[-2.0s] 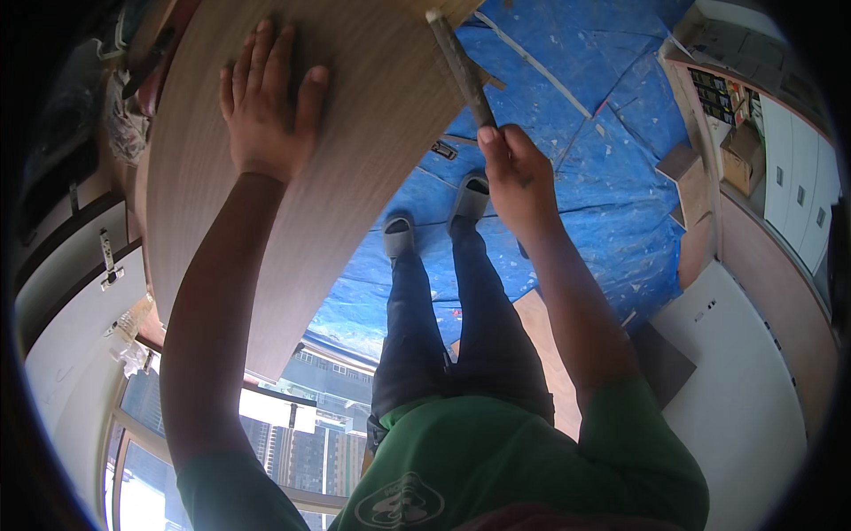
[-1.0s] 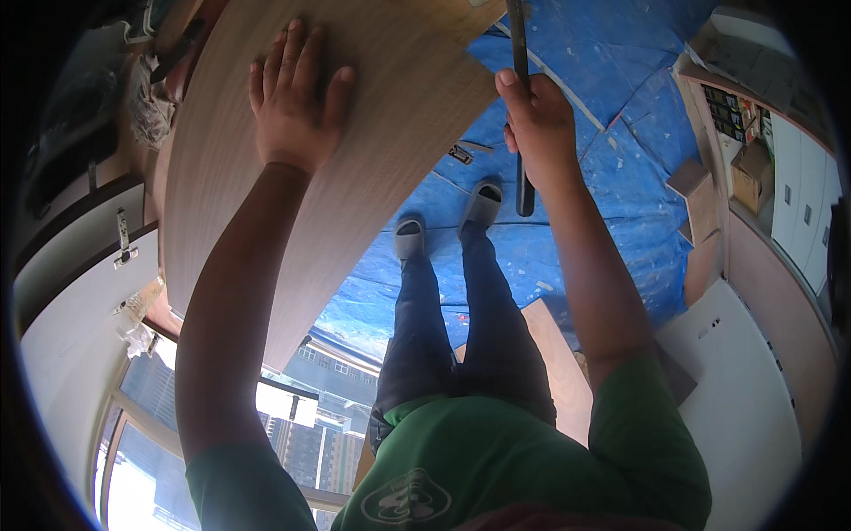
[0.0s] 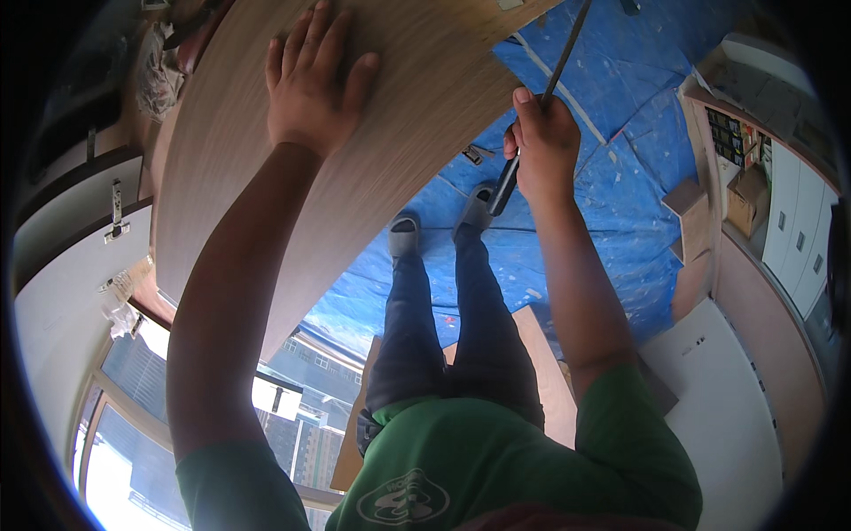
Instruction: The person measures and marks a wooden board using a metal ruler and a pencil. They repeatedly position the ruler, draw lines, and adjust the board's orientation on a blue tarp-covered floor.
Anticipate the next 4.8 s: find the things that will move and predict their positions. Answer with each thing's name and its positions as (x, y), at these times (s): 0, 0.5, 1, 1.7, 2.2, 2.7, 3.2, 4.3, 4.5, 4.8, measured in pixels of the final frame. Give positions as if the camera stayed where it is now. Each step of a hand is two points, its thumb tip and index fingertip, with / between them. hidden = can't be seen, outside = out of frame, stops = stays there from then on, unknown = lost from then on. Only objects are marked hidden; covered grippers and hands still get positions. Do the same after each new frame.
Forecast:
metal file with black handle: (549, 90) (523, 121) (463, 201) (510, 154) (514, 129) (515, 141) (527, 82) (566, 101) (546, 130) (545, 140)
right hand: (516, 88)/(519, 110) (496, 147)/(508, 147) (460, 214)/(467, 225) (504, 172)/(503, 193) (506, 142)/(507, 165) (509, 152)/(507, 181) (523, 90)/(523, 121) (539, 106)/(538, 109) (532, 144)/(530, 139) (539, 157)/(536, 146)

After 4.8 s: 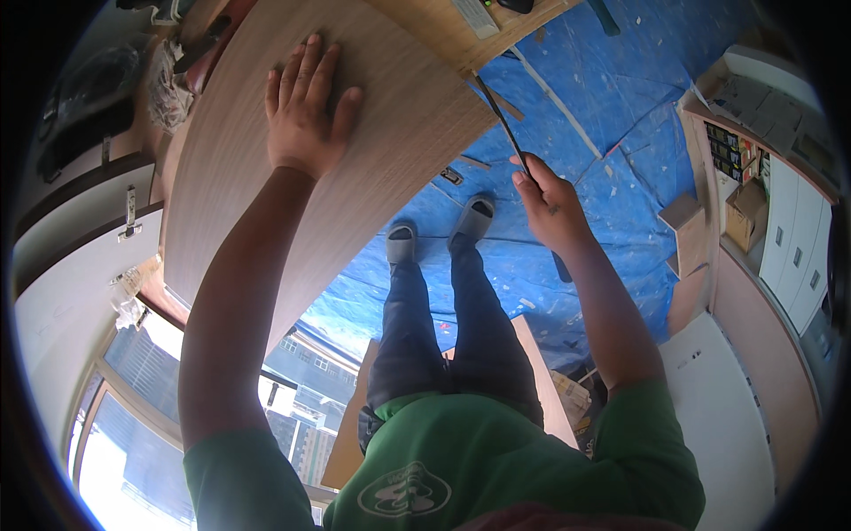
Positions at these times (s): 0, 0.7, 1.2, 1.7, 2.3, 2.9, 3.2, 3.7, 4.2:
metal file with black handle: (523, 162) (526, 95) (541, 46) (419, 6) (526, 101) (547, 158) (557, 167) (534, 149) (522, 147)
left hand: (354, 91)/(334, 46) (356, 95)/(336, 50) (364, 95)/(342, 50) (359, 93)/(340, 49) (348, 97)/(329, 51) (348, 118)/(348, 75) (477, 138)/(488, 127) (479, 140)/(472, 83) (487, 133)/(475, 55)
right hand: (515, 178)/(515, 167) (499, 114)/(504, 126) (524, 66)/(540, 86) (427, 20)/(433, 11) (496, 119)/(491, 112) (529, 181)/(523, 169) (546, 198)/(539, 172) (536, 188)/(530, 151) (537, 189)/(524, 149)

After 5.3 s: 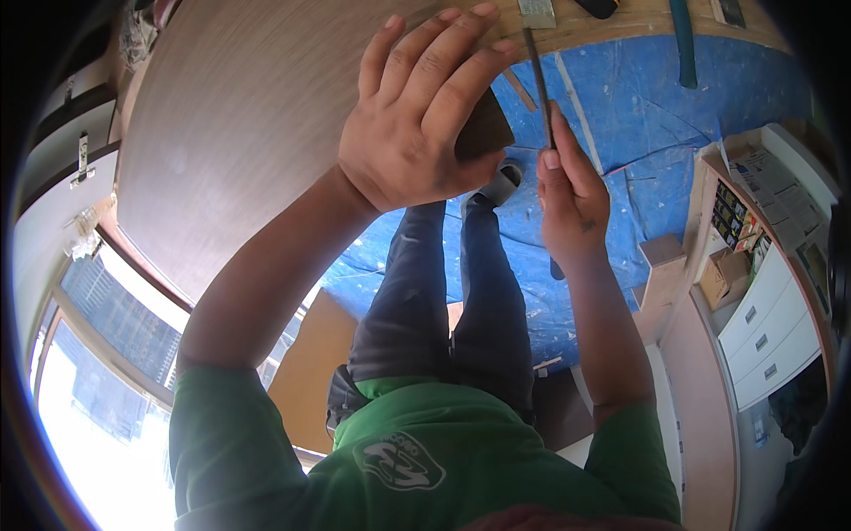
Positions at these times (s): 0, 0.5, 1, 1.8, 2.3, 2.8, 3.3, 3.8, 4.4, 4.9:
metal file with black handle: (551, 139) (574, 205) (596, 179) outside stops
steel ruler: (536, 11) (536, 11) (536, 11) (536, 11) outside outside (662, 197) (547, 225) (422, 224) (518, 173)
left hand: (497, 146)/(512, 51) (496, 165)/(526, 146) outside outside outside (539, 180)/(551, 108) (305, 249)/(271, 231) (370, 291)/(367, 284) (245, 102)/(229, 72) (251, 72)/(218, 31)
right hand: (544, 156)/(548, 110) (571, 218)/(570, 185) (584, 195)/(581, 165) outside outside (666, 93)/(661, 86) (589, 252)/(584, 237) (510, 251)/(502, 245) (405, 247)/(408, 239) (495, 183)/(483, 167)

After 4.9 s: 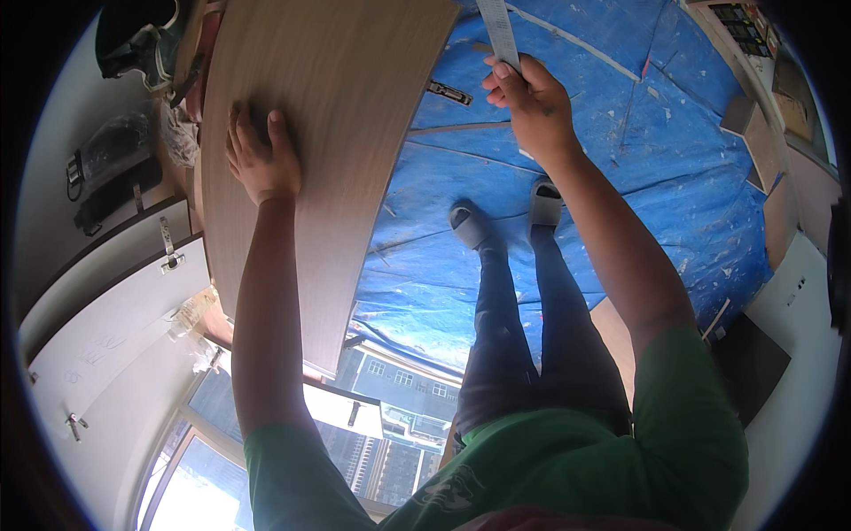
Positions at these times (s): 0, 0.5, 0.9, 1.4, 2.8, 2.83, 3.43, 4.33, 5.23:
steel ruler: (503, 40) (455, 53) (439, 58) (432, 105) (402, 151) (407, 131) (425, 109) (426, 92) (476, 6)
left hand: (278, 111)/(241, 103) (271, 116)/(239, 106) stops
right hand: (499, 64)/(488, 69) (465, 68)/(460, 64) (458, 83)/(447, 75) (444, 119)/(451, 108) (425, 165)/(419, 161) (429, 147)/(426, 143) (447, 116)/(444, 110) (447, 91)/(449, 88) (482, 25)/(494, 31)

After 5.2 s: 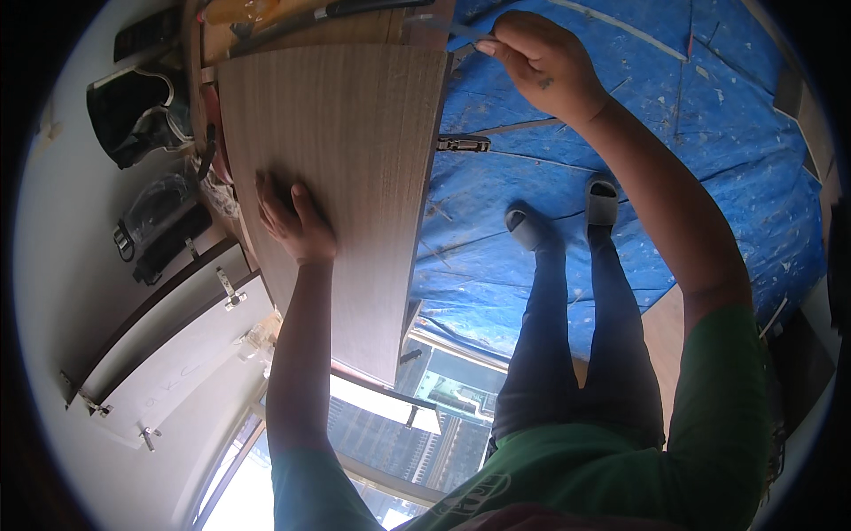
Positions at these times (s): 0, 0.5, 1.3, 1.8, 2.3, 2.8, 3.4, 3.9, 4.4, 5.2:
steel ruler: (472, 35) (475, 22) (525, 18) (495, 45) (549, 190) (547, 129) (514, 137) (535, 66) (534, 43) (483, 52)
right hand: (487, 52)/(502, 57) (489, 50)/(491, 49) (488, 27)/(500, 41) (486, 78)/(481, 70) (535, 181)/(517, 187) (548, 174)/(543, 162) (510, 170)/(507, 151) (499, 102)/(480, 88) (516, 76)/(507, 62) (495, 136)/(469, 122)

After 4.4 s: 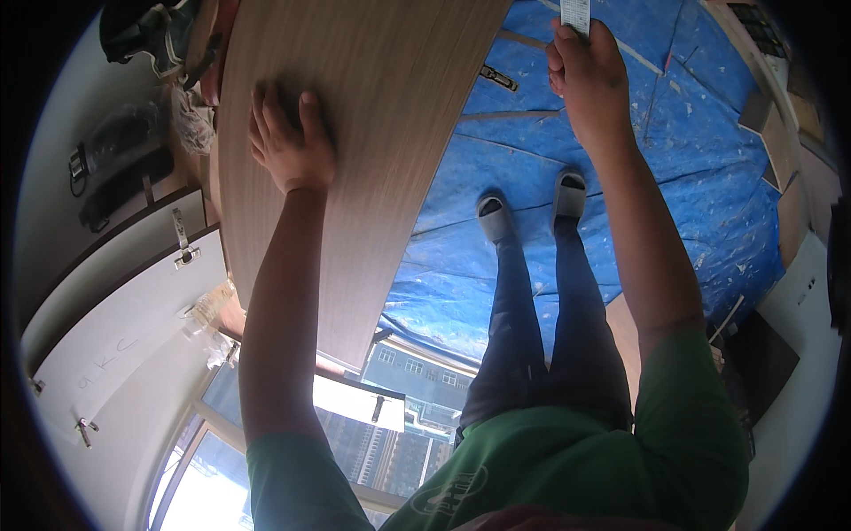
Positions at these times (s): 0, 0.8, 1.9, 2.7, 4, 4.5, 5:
steel ruler: (574, 12) outside (523, 36) hidden (503, 48) (316, 189) outside
right hand: (557, 32)/(544, 24) (556, 57)/(524, 49) (509, 183)/(503, 173) (535, 11)/outside (504, 72)/(513, 80) (443, 241)/(442, 243) outside

